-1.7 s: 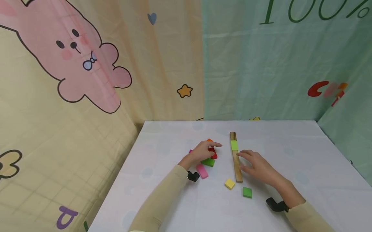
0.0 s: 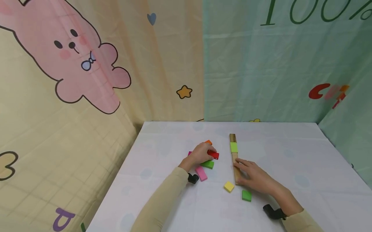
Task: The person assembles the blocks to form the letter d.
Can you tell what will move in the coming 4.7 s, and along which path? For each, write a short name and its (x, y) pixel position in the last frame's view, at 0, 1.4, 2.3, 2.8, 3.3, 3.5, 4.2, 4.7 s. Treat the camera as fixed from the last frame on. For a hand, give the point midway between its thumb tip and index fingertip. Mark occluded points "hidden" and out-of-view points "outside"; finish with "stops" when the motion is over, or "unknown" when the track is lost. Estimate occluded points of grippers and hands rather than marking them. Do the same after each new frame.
red rectangular block: (213, 155) (219, 151) (224, 148) stops
left hand: (214, 156) (220, 153) (224, 150) (225, 149) (226, 149) (226, 149) (226, 150) (226, 147)

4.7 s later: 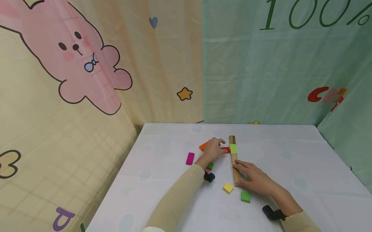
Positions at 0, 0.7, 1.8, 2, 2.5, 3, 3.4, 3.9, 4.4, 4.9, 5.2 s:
orange rectangular block: (204, 146) hidden (207, 146) (207, 146) (207, 146) (208, 146) (209, 147) (209, 147) (210, 149) stops
left hand: (226, 148) (218, 141) (206, 144) (206, 144) (207, 146) (207, 146) (207, 146) (207, 146) (209, 148) (211, 150) (211, 151)

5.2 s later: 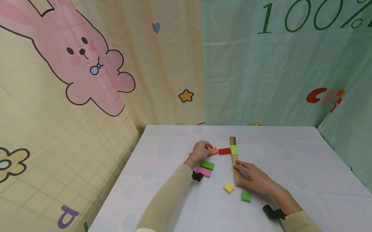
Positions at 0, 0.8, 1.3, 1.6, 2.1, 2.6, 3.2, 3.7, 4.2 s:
left hand: (212, 151) (213, 153) (213, 153) (213, 153) (213, 153) (213, 153) (212, 152) (213, 158) (213, 163)

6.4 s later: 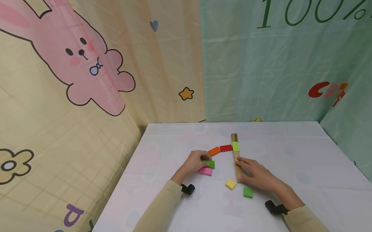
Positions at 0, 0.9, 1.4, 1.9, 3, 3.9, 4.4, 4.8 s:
left hand: (210, 163) (206, 158) (205, 157) (203, 157) (203, 157) (202, 155) (202, 155) (205, 162)

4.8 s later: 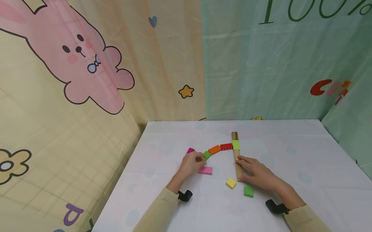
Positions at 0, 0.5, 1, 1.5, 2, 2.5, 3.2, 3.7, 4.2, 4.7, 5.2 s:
left hand: (205, 161) (206, 167) (205, 168) (206, 169) (206, 170) (205, 170) (206, 168) (204, 167) (203, 166) (200, 165) (198, 166)

